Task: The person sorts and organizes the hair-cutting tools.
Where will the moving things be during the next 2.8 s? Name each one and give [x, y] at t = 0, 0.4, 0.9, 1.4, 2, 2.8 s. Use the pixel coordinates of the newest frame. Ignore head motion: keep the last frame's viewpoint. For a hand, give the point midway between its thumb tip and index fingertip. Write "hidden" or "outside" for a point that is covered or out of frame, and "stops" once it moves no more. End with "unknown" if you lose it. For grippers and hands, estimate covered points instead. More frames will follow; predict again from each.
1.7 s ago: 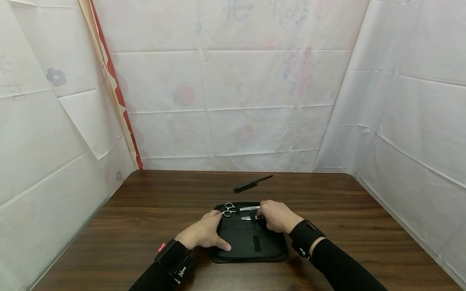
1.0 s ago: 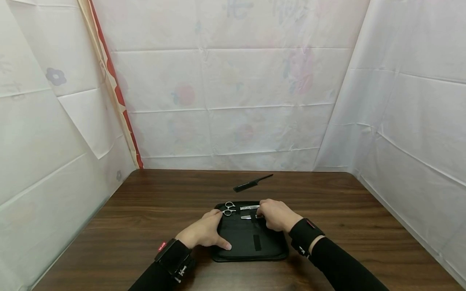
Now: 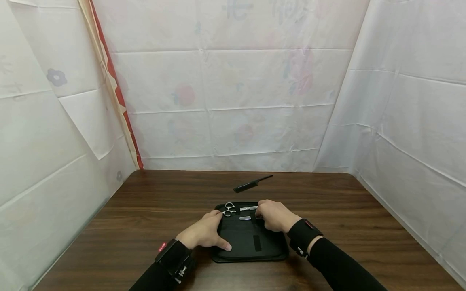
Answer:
right hand: [255, 220] [254, 220] [254, 220] [253, 220] [260, 218] [270, 223]

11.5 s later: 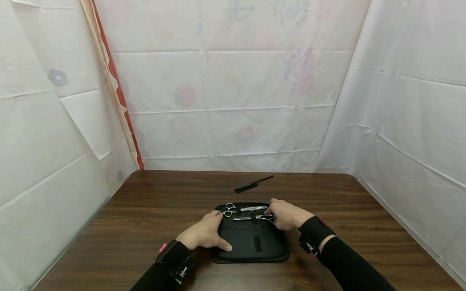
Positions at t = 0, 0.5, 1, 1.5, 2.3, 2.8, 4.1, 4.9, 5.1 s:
right hand: [265, 219] [262, 220] [257, 221] [256, 220] [255, 221] [254, 220] [253, 221] [251, 216] [249, 205]

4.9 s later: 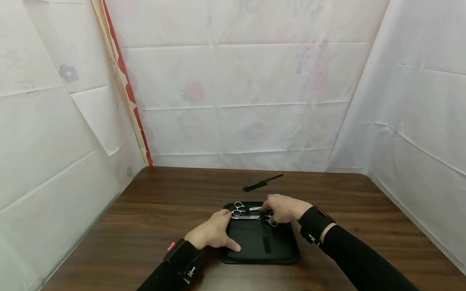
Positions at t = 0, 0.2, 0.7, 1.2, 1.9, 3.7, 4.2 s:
black tail comb: [262, 183] [262, 183] [262, 183] [262, 183] [261, 184] [268, 194] [269, 196]
right hand: [260, 216] [258, 205] [255, 184] [253, 182] [252, 186] [265, 197] [265, 197]

